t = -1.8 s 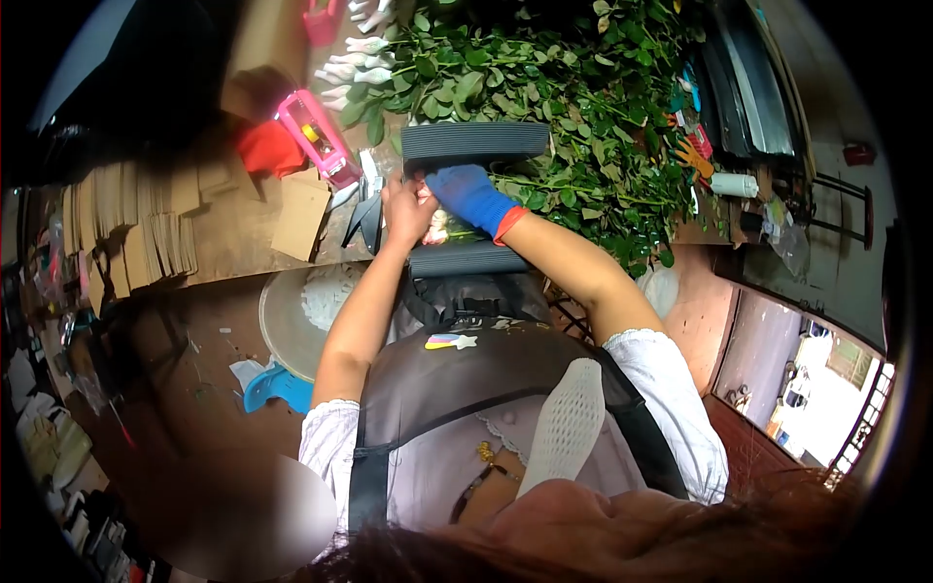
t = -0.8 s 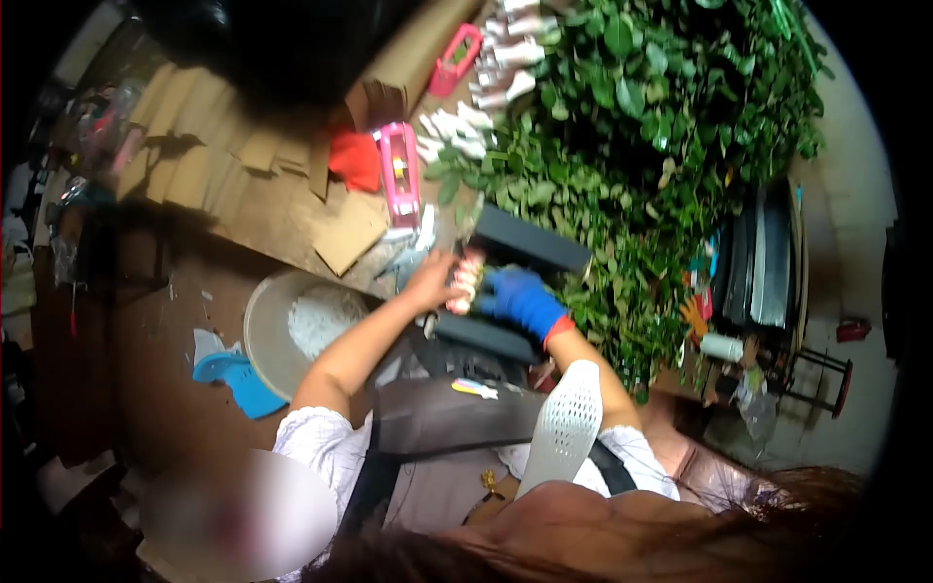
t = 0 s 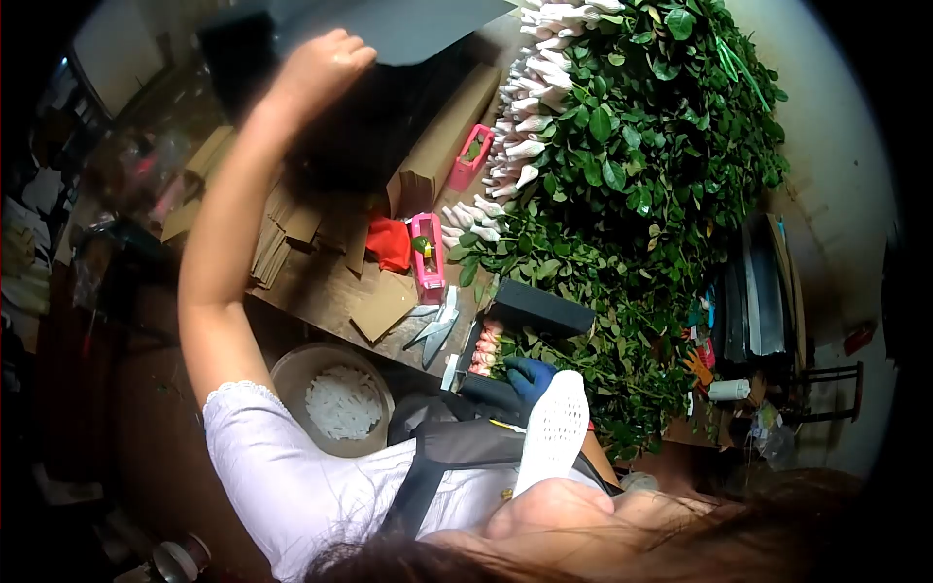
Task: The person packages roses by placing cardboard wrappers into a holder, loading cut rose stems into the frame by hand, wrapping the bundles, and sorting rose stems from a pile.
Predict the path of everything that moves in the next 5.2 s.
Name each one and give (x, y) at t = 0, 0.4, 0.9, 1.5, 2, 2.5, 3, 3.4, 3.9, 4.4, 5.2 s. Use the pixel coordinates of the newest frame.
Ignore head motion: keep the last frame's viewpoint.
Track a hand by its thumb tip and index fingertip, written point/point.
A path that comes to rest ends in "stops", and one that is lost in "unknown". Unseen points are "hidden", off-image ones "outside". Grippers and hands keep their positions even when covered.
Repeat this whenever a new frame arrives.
dark corrugated wrapping sheet: (397, 26) (361, 136) (552, 288) (550, 287) (529, 306) (524, 287) (524, 285) (533, 297) (536, 295) (552, 291) (548, 304)
small brown cardboard piece: (382, 306) (382, 306) (382, 306) (382, 306) (382, 306) (371, 316) (482, 333) (498, 355) (498, 352) stops
left hand: (356, 65)/(367, 51) (309, 195)/(278, 174) (483, 345)/(475, 345) (505, 364)/(519, 345) (503, 376)/(514, 337) (499, 364)/(517, 338) (499, 376)/(504, 355) (489, 369)/(503, 343) (491, 355)/(493, 352) (497, 357)/(503, 352) (500, 356)/(507, 351)
right hand: (510, 376)/(509, 363) (550, 339)/(558, 300) (566, 366)/(566, 362) (512, 382)/(506, 375) (511, 313)/(515, 293) (383, 309)/(374, 298) (487, 344)/(486, 331) (508, 352)/(514, 364) (524, 347)/(528, 353) (582, 299)/(592, 274) (607, 270)/(614, 268)

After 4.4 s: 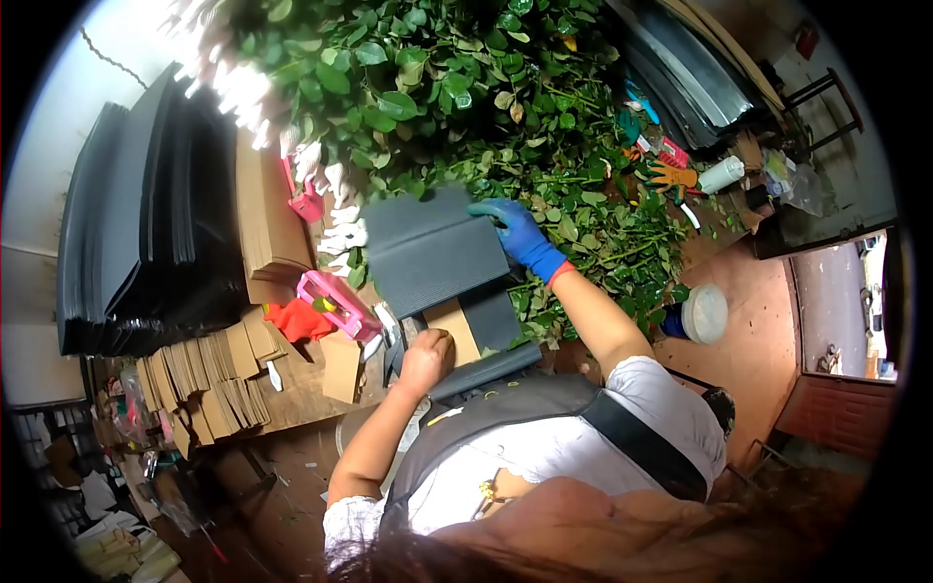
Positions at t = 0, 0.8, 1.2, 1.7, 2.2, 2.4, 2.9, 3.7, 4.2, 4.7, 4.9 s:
rose stem with netted bud: hidden (474, 170) (539, 298) (566, 331) (548, 325) (550, 323) (543, 330) (531, 334) (523, 337) stops
rose stem with netted bud: hidden hidden hidden hidden hidden hidden hidden (540, 287) (543, 309) stops
rose stem with netted bud: hidden hidden hidden hidden hidden hidden hidden hidden hidden (458, 199) (452, 160)
left hand: (449, 349)/(450, 342) (449, 348)/(451, 340) (455, 362)/(446, 331) (449, 355)/(446, 331) (453, 361)/(450, 354) (460, 362)/(457, 351) (454, 363)/(459, 348) (460, 368)/(444, 329) (459, 365)/(450, 335) (455, 352)/(449, 338) (454, 349)/(449, 340)
right hand: (481, 234)/(471, 204) (486, 182)/(492, 172) (581, 294)/(562, 280) (604, 317)/(610, 324) (576, 308)/(569, 296) (584, 315)/(576, 308) (476, 155)/(467, 142) (586, 269)/(574, 260) (593, 293)/(587, 290) (482, 180)/(471, 166) (510, 195)/(490, 184)

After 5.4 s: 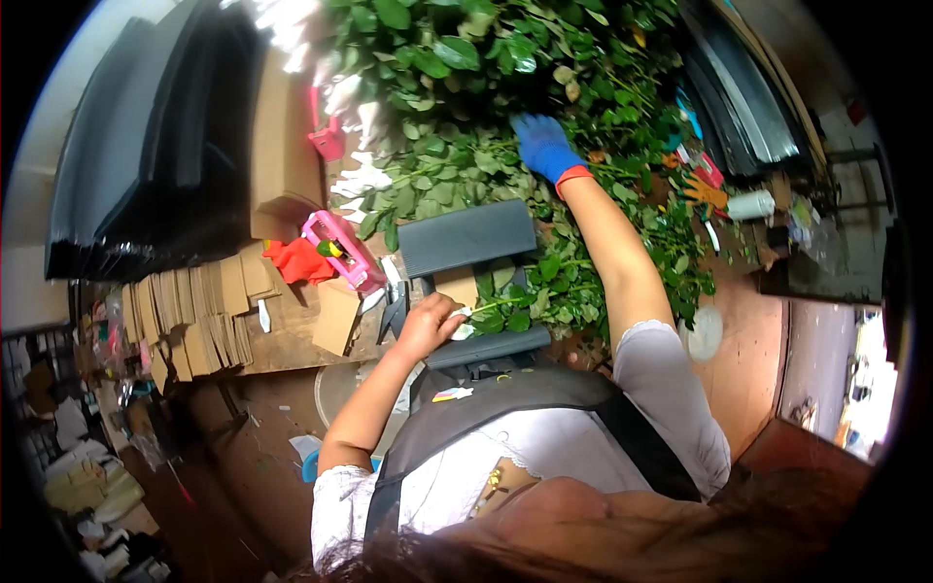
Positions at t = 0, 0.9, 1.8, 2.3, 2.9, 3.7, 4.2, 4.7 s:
rose stem with netted bud: (503, 153) (581, 274) (557, 286) hidden hidden hidden hidden hidden
rose stem with netted bud: hidden hidden (524, 176) (563, 275) (557, 285) hidden hidden hidden
rose stem with netted bud: hidden hidden hidden hidden (493, 170) (562, 260) (544, 266) (551, 263)
left hand: (461, 318)/(456, 309) (463, 323)/(442, 279) (458, 301)/(452, 299) (456, 302)/(437, 275) (458, 301)/(449, 279) (457, 300)/(444, 284) (448, 291)/(437, 285) (386, 289)/(392, 296)
right hand: (522, 136)/(514, 123) (614, 276)/(615, 270) (588, 185)/(580, 170) (614, 275)/(602, 262) (522, 161)/(518, 148) (631, 254)/(625, 230) (471, 285)/(481, 273) (471, 282)/(481, 271)

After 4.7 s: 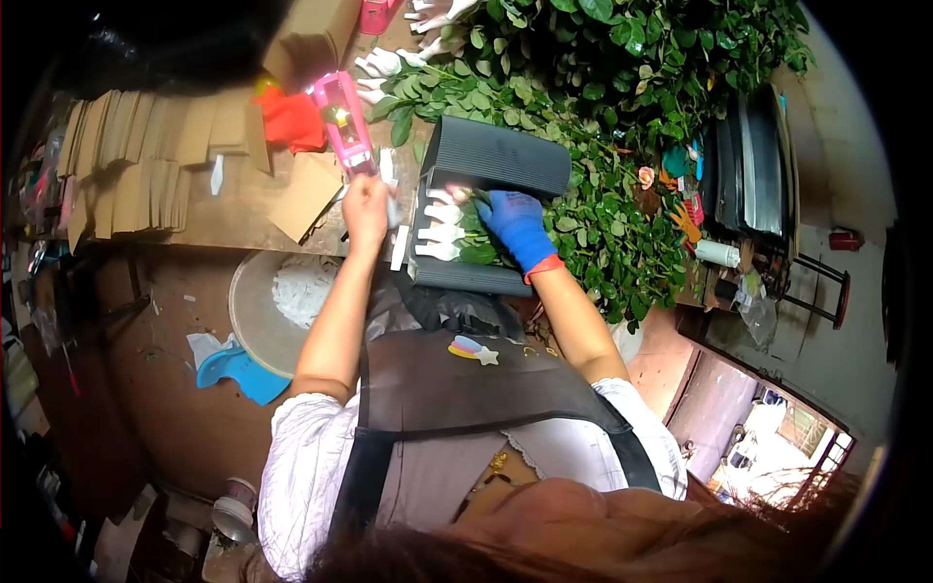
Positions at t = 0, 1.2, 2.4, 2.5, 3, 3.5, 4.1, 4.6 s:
white foam net sleeves: (440, 226) (438, 224) (405, 239) (416, 239) (261, 302) hidden hidden hidden
left hand: (384, 180)/(387, 190) (442, 204)/(426, 217) (424, 241)/(406, 244) (435, 240)/(418, 247) (321, 303)/(304, 297) (441, 259)/(436, 206) (451, 243)/(440, 201) (446, 225)/(439, 211)
right hand: (476, 206)/(486, 200) (468, 221)/(483, 209) (463, 257)/(471, 243) (468, 258)/(471, 247) (465, 252)/(464, 251) (463, 237)/(466, 228) (462, 220)/(467, 218) (475, 220)/(479, 214)

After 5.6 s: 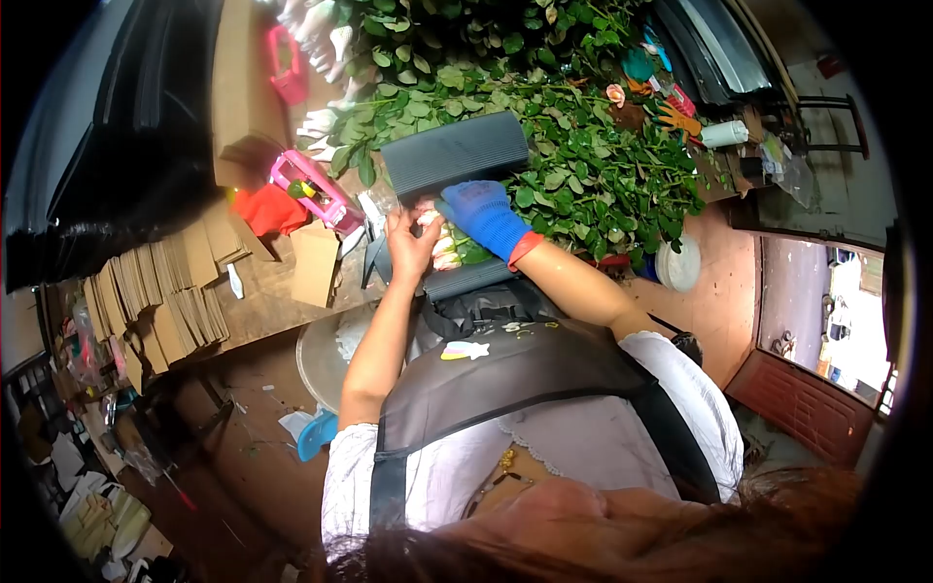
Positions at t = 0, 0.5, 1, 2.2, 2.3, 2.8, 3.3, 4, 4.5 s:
dark corrugated wrapping sheet: (455, 157) (455, 157) (461, 150) (471, 201) (471, 198) (464, 194) (480, 190) (502, 145) (502, 145)
small brown cardboard piece: (313, 264) (313, 264) (313, 264) (313, 264) (313, 264) (308, 275) (457, 227) (452, 221) (459, 216)
left hand: (439, 221)/(421, 217) (437, 222)/(422, 216) (438, 221)/(420, 209) (451, 247)/(469, 208) (461, 237)/(473, 203) (465, 239)/(475, 205) (462, 246)/(461, 210) (446, 243)/(444, 236) (447, 242)/(446, 233)
right hand: (444, 205)/(455, 204) (441, 217)/(436, 207) (552, 142)/(533, 123) (451, 291)/(436, 274) (376, 286)/(353, 269) (326, 268)/(322, 267) (471, 238)/(485, 245) (449, 135)/(439, 121) (515, 61)/(510, 50)

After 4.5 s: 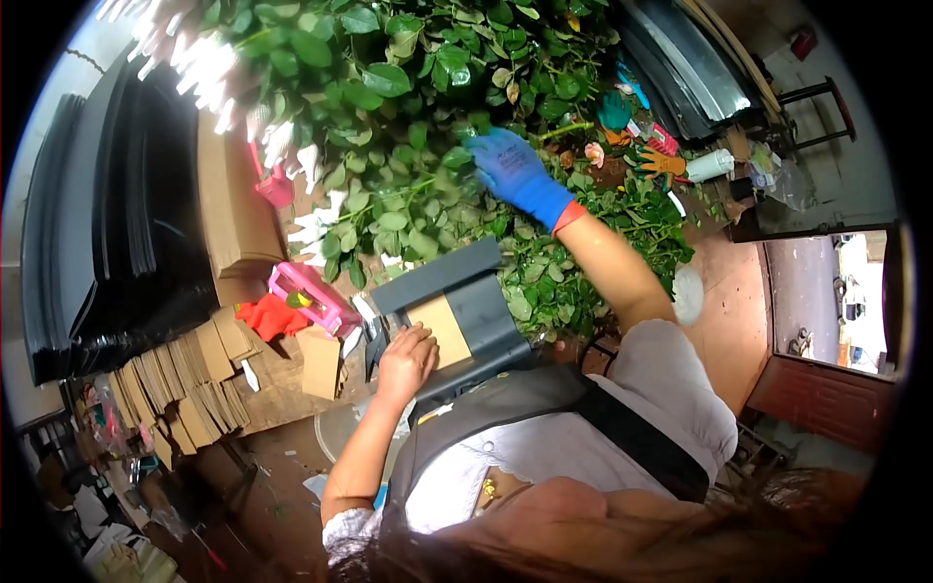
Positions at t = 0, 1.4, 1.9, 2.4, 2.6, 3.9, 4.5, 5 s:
rose stem with netted bud: (445, 175) (531, 292) (531, 336) (531, 336) (531, 336) hidden hidden hidden
rose stem with netted bud: hidden (463, 171) (548, 293) (537, 306) (525, 305) hidden hidden hidden
rose stem with netted bud: hidden hidden hidden (444, 211) (441, 202) (537, 304) (544, 323) hidden
rose stem with netted bud: hidden hidden hidden hidden hidden (506, 198) (497, 251) (544, 292)
left hand: (434, 347)/(432, 340) (438, 337)/(436, 320) (436, 338)/(440, 323) (446, 370)/(451, 351) (445, 371)/(452, 348) (443, 350)/(441, 338) (441, 345)/(431, 320) (445, 347)/(436, 320)
right hand: (478, 162)/(471, 149) (500, 169)/(495, 153) (607, 291)/(601, 283) (480, 200)/(472, 185) (459, 183)/(454, 173) (605, 207)/(590, 190) (622, 231)/(599, 214) (602, 260)/(586, 248)

